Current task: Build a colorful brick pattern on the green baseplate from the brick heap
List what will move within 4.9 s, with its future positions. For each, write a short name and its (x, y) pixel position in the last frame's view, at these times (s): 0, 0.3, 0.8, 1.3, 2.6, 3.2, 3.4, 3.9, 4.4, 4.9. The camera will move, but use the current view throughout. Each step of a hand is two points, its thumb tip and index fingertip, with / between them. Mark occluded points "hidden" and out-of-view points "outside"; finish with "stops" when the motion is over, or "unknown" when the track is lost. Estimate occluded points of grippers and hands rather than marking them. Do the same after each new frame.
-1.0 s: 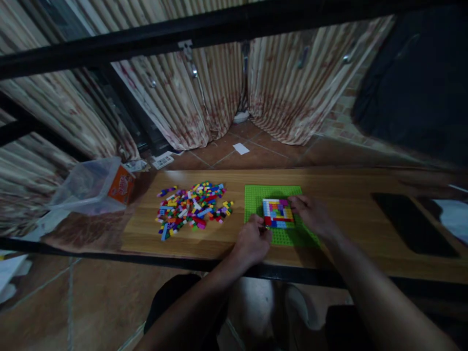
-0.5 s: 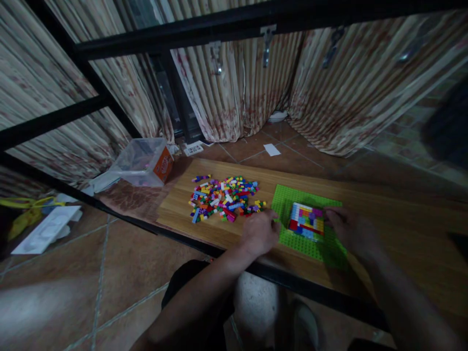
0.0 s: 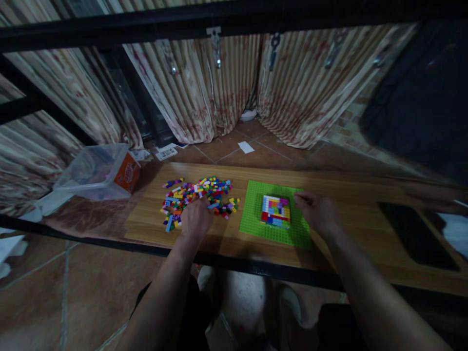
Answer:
long light blue brick: (214, 206) (244, 205) (280, 208) (291, 201) hidden hidden hidden hidden hidden hidden
left hand: (208, 209)/(209, 207) (239, 207)/(244, 207) (278, 209)/(286, 206) (265, 209)/(260, 197) (267, 210)/(267, 206) (267, 211)/(267, 209) (266, 211)/(266, 209) (266, 212)/(265, 210) (254, 207)/(255, 203) (217, 197)/(217, 194)
right hand: (296, 197)/(293, 196) (290, 196)/(284, 196) (289, 212)/(281, 210) (296, 206)/(293, 202) (290, 208)/(287, 201) (287, 208)/(285, 202) (286, 208)/(285, 202) (284, 210)/(282, 203) (286, 207)/(285, 201) (287, 203)/(287, 197)

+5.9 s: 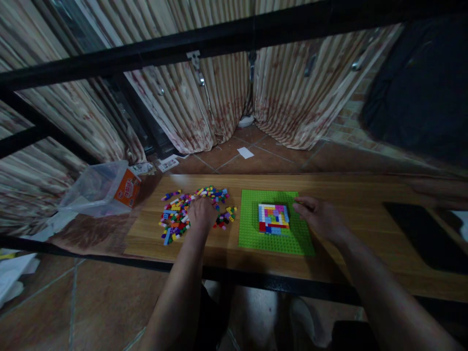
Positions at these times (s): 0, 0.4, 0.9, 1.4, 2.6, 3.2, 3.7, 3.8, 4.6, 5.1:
long red brick: hidden hidden (253, 205) (268, 208) (287, 216) stops
left hand: (211, 206)/(213, 205) (211, 204)/(213, 202) (255, 202)/(256, 200) (271, 206)/(269, 200) (284, 215)/(276, 200) (283, 217)/(277, 204) (279, 213)/(272, 198) (266, 209)/(262, 196) (200, 210)/(198, 210) (201, 209)/(200, 207)
right hand: (294, 205)/(292, 202) (294, 205)/(291, 203) (263, 216)/(263, 197) (267, 221)/(267, 199) (283, 227)/(282, 207) (282, 227)/(281, 204) (283, 228)/(282, 205) (283, 227)/(282, 205) (288, 212)/(287, 205) (292, 209)/(290, 204)

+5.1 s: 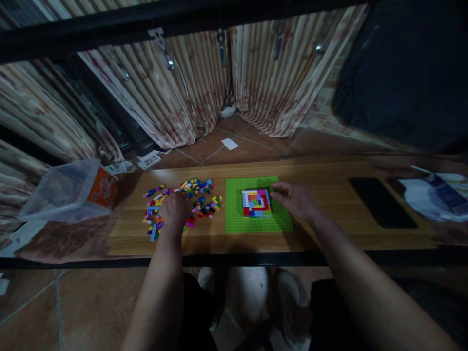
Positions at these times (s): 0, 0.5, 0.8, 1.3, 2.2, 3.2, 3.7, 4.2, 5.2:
small white brick: hidden (232, 196) (247, 198) (263, 196) (260, 197) hidden hidden hidden hidden
left hand: (186, 202)/(185, 200) (232, 193)/(233, 191) (251, 198)/(248, 196) (244, 193)/(244, 191) (246, 198)/(247, 196) (244, 200)/(245, 194) stops
right hand: (272, 193)/(270, 189) (265, 192)/(262, 184) (248, 209)/(245, 192) (261, 204)/(259, 194) (262, 203)/(258, 194) (262, 194)/(261, 189) (261, 194)/(260, 190) (266, 192)/(262, 187) (265, 201)/(262, 188)

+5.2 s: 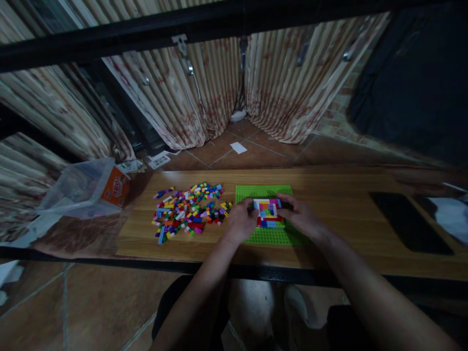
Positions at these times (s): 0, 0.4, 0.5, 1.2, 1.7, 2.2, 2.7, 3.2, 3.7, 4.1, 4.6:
dark blue brick: hidden hidden hidden hidden hidden (261, 201) (286, 200) (287, 212) (285, 219) (284, 218) (284, 214)
left hand: (256, 211)/(256, 202) (256, 212)/(257, 203) (252, 210)/(252, 202) (210, 207)/(213, 205) (213, 202)/(214, 199) (259, 204)/(262, 200) (264, 200)/(266, 196) (261, 206)/(264, 204) (259, 209)/(264, 205) stops
right hand: (276, 210)/(273, 195) (277, 210)/(273, 197) (277, 210)/(273, 198) (291, 195)/(290, 191) (299, 190)/(298, 188) (271, 203)/(267, 196) (289, 203)/(286, 200) (290, 215)/(286, 213) (283, 224)/(285, 222) (282, 224)/(281, 223) (283, 219)/(284, 225)

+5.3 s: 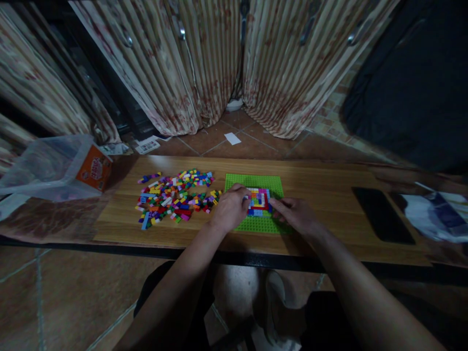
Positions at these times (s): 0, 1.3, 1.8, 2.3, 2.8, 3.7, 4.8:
red brick: hidden hidden hidden hidden (246, 206) (260, 210) (264, 208)
right hand: (270, 200)/(272, 212) (272, 199)/(272, 213) (269, 202)/(273, 215) (269, 201)/(272, 215) (264, 206)/(259, 200) (269, 210)/(266, 209) (275, 201)/(270, 199)

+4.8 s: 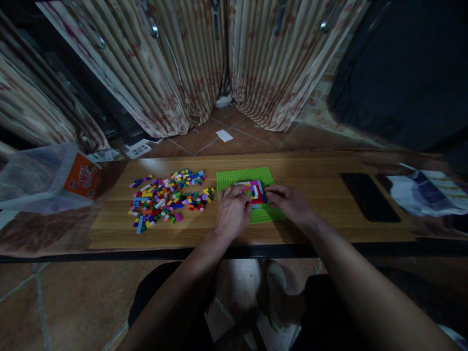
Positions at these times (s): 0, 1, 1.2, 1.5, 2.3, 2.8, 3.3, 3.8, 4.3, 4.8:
white brick: hidden hidden hidden hidden hidden hidden hidden hidden (221, 188) (237, 188)
left hand: (250, 204)/(253, 204) (251, 204)/(253, 207) (242, 203)/(248, 196) (215, 190)/(223, 183) (165, 206)/(175, 202) (134, 202)/(141, 193) (160, 209)/(164, 203) (167, 199)/(174, 193) (223, 187)/(223, 183) (241, 185)/(239, 181)
right hand: (266, 194)/(262, 192) (259, 198)/(258, 195) (264, 192)/(262, 194) (270, 186)/(267, 189) (266, 190)/(266, 187) (263, 191)/(263, 189) (262, 191)/(261, 191) (262, 190)/(260, 191) (258, 184)/(254, 184) (242, 190)/(237, 191)

